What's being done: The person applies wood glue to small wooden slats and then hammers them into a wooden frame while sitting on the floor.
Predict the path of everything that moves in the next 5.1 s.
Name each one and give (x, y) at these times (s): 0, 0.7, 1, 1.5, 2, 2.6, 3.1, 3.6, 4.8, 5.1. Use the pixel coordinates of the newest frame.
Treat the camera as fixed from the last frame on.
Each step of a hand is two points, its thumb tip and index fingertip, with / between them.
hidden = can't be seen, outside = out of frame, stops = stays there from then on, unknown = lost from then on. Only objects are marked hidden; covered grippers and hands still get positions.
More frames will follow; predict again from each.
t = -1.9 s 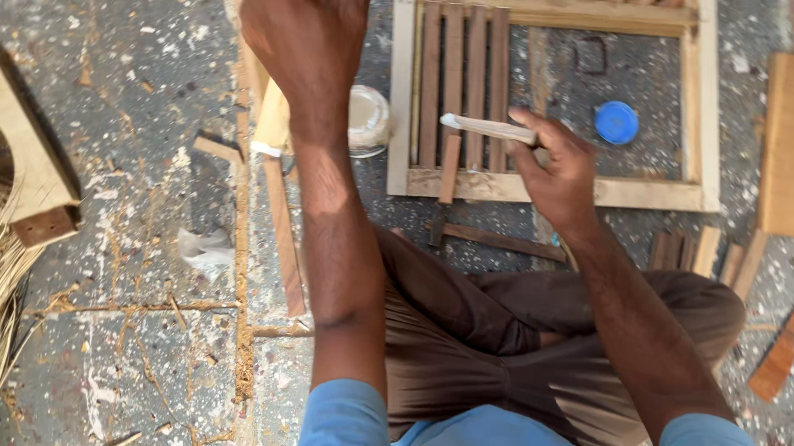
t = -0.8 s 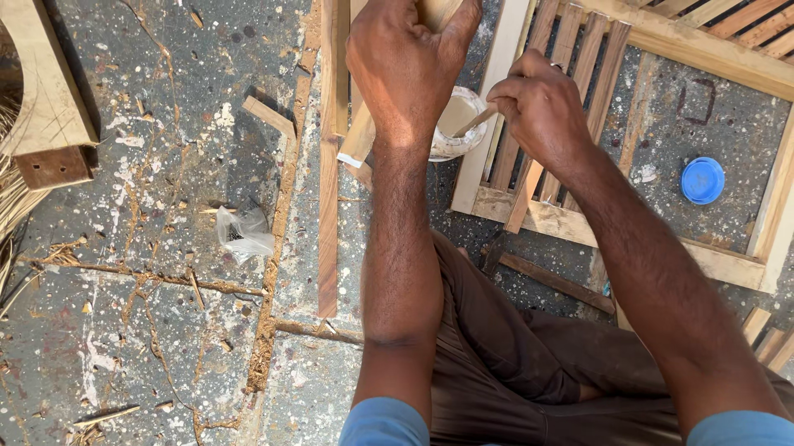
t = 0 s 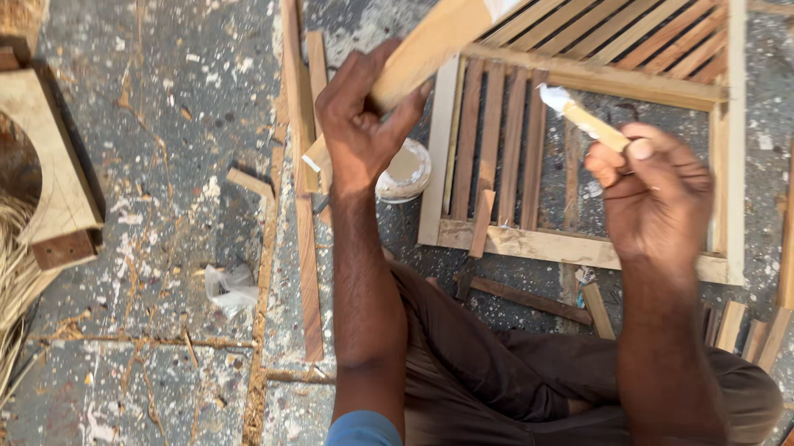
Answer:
long light wooden slat: (397, 77) (439, 109) (440, 108) (444, 109) (446, 116) (447, 116) (442, 100) (444, 103) (435, 89) (442, 93)
wooden glue applicator stick: (591, 123) (684, 112) (655, 110) (710, 130) (631, 114) (604, 100) (619, 110) (631, 96) (576, 101) (653, 59)
left hand: (417, 84)/(395, 41) (455, 123)/(465, 76) (454, 124)/(464, 74) (454, 129)/(469, 80) (452, 143)/(474, 88) (460, 141)/(475, 87) (458, 127)/(467, 72) (461, 130)/(468, 76) (452, 115)/(454, 59) (463, 120)/(464, 65)
right hand: (633, 152)/(629, 138) (742, 144)/(766, 116) (726, 155)/(735, 146) (777, 170)/(790, 143) (710, 159)/(690, 139) (630, 173)/(649, 142) (651, 170)/(677, 145) (652, 156)/(681, 139) (616, 154)/(628, 128) (659, 139)/(717, 92)

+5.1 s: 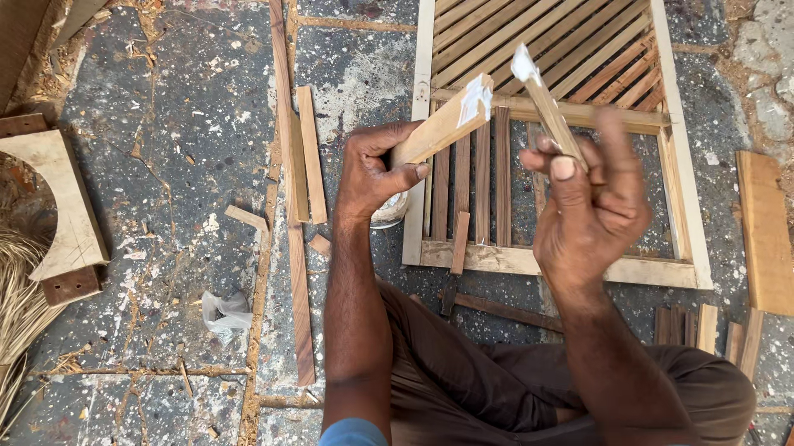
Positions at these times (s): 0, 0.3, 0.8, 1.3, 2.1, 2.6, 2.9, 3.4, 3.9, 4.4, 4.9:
long light wooden slat: (409, 149) (408, 149) (407, 147) (403, 140) (414, 158) (416, 159) (417, 158) (418, 161) (420, 164) (419, 156) (418, 154)
wooden glue applicator stick: (548, 109) (500, 123) (548, 97) (480, 137) (577, 135) (580, 140) (548, 166) (566, 163) (572, 127) (605, 118) (538, 125)
left hand: (428, 168)/(425, 127) (422, 170)/(423, 128) (422, 165)/(420, 126) (421, 161)/(419, 119) (432, 179)/(431, 138) (434, 182)/(435, 141) (436, 181)/(435, 140) (434, 185)/(436, 142) (434, 188)/(439, 147) (434, 169)/(436, 133) (436, 163)/(422, 132)
right hand: (567, 165)/(596, 128) (507, 172)/(520, 149) (553, 152)/(571, 140) (511, 178)/(520, 169) (649, 172)/(630, 154) (654, 178)/(604, 164) (619, 213)/(585, 193) (633, 230)/(603, 211) (631, 181)/(607, 158) (648, 165)/(622, 147) (540, 172)/(553, 143)

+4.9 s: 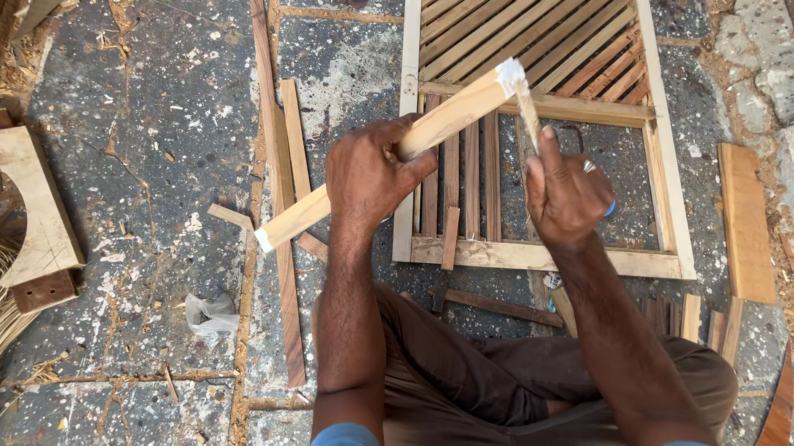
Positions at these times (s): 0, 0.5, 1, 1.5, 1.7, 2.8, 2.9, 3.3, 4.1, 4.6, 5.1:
long light wooden slat: (407, 145) (401, 140) (405, 152) (406, 156) (408, 149) (421, 158) (422, 158) (419, 155) (423, 153) (335, 143) (344, 155)
wooden glue applicator stick: (528, 114) (568, 123) (513, 134) (524, 141) (547, 175) (566, 126) (556, 123) (518, 159) (519, 158) (415, 202) (370, 220)
left hand: (425, 154)/(411, 121) (422, 151)/(405, 116) (429, 164)/(413, 125) (429, 166)/(416, 129) (426, 158)/(413, 122) (442, 170)/(428, 135) (443, 174)/(429, 139) (438, 165)/(424, 137) (441, 166)/(423, 134) (358, 138)/(328, 112) (372, 150)/(342, 124)
right hand: (530, 162)/(544, 133) (575, 166)/(571, 148) (535, 169)/(539, 153) (544, 180)/(544, 163) (566, 194)/(557, 182) (575, 158)/(582, 141) (564, 153)/(568, 137) (525, 190)/(528, 178) (533, 187)/(536, 171) (424, 222)/(424, 200) (363, 239)/(371, 210)

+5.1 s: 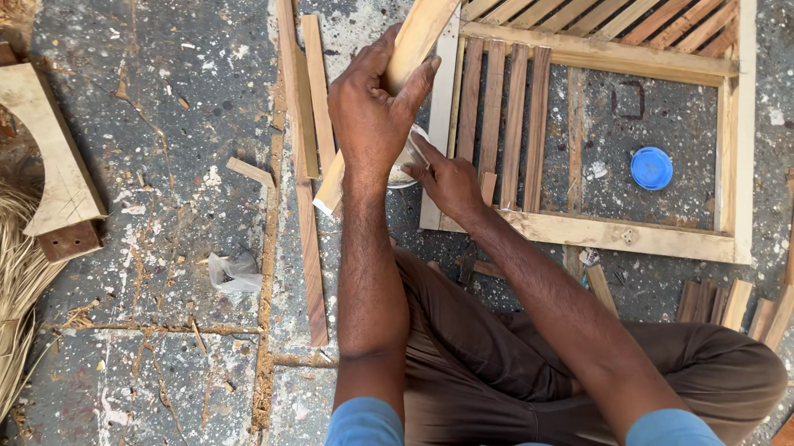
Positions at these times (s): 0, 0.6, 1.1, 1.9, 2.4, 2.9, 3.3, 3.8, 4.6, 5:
long light wooden slat: (397, 72) (563, 98) (632, 148) (573, 139) (565, 150) (564, 155) stops
short wooden spacer block: (488, 192) (488, 192) (485, 224) (515, 159) (524, 175) (524, 192) (525, 201) (525, 213) stops
left hand: (433, 67)/(397, 30) (535, 103)/(560, 72) (514, 196)/(487, 192) (530, 159)/(523, 149) (540, 174)/(538, 162) (542, 190)/(539, 177) (542, 198)/(541, 184) (539, 214)/(542, 199) stops
right hand: (407, 170)/(417, 135) (514, 206)/(502, 192) (592, 204)/(586, 195) (539, 183)/(533, 175) (534, 179)/(530, 170) (529, 177)/(530, 164) stops

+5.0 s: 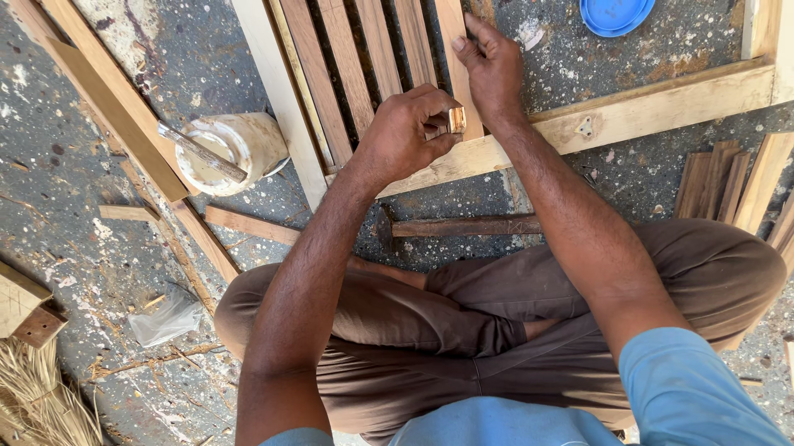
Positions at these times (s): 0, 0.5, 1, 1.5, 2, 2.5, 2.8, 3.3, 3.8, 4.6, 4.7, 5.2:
short wooden spacer block: (455, 120) (451, 123) (467, 119) (464, 116) (461, 120) (456, 111) (457, 111) (459, 123) (454, 123) (449, 117) (448, 102) (423, 68)
hammer with wooden handle: (463, 227) (463, 227) (463, 238) (560, 202) (518, 172) (514, 165) (514, 169) (525, 180) (521, 175) (537, 235) (520, 211) (520, 211)
left hand: (456, 137)/(456, 114) (455, 135)/(452, 117) (466, 133)/(451, 129) (459, 126)/(453, 123) (457, 128)/(458, 117) (457, 125)/(458, 107) (461, 128)/(461, 105) (457, 136)/(458, 120) (454, 139)/(451, 121) (449, 127)/(447, 107) (447, 116)/(444, 103) (430, 90)/(414, 55)
right hand: (456, 42)/(463, 14) (473, 45)/(480, 24) (470, 250)/(455, 224) (566, 244)/(594, 206) (537, 195)/(535, 161) (535, 186)/(531, 149) (537, 182)/(529, 150) (541, 170)/(535, 138) (541, 175)/(538, 143) (538, 199)/(577, 152) (512, 197)/(533, 152) (478, 181)/(502, 124)

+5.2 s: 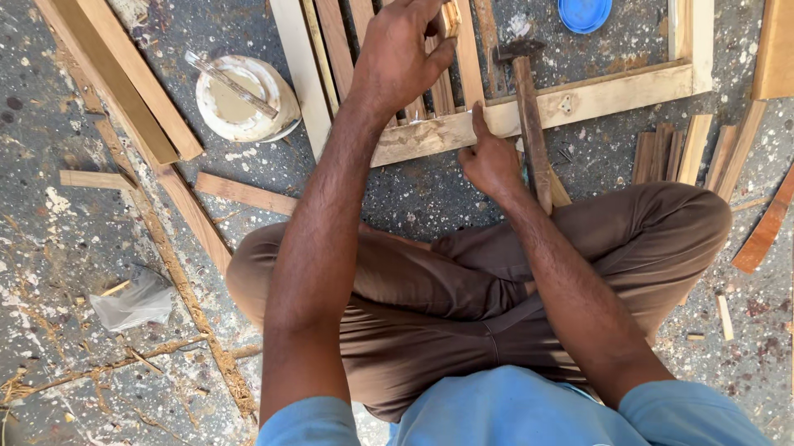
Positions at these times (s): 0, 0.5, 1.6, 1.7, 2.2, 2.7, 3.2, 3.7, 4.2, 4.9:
short wooden spacer block: (449, 19) outside outside outside outside outside (485, 55) (485, 90) (476, 92) (471, 93)
hammer with wooden handle: (530, 124) (530, 124) (530, 124) (530, 124) (530, 124) (530, 124) (530, 124) (585, 119) (585, 152) (580, 158)
left hand: (451, 42)/(445, 4) (432, 8)/outside outside outside outside outside (482, 75)/(477, 49) (484, 106)/(487, 83) (478, 106)/(480, 81) (474, 107)/(477, 87)
right hand: (463, 152)/(483, 101) (503, 4)/outside outside outside outside outside (533, 143)/(553, 100) (527, 149)/(541, 104) (524, 179)/(535, 136) (519, 184)/(527, 141)

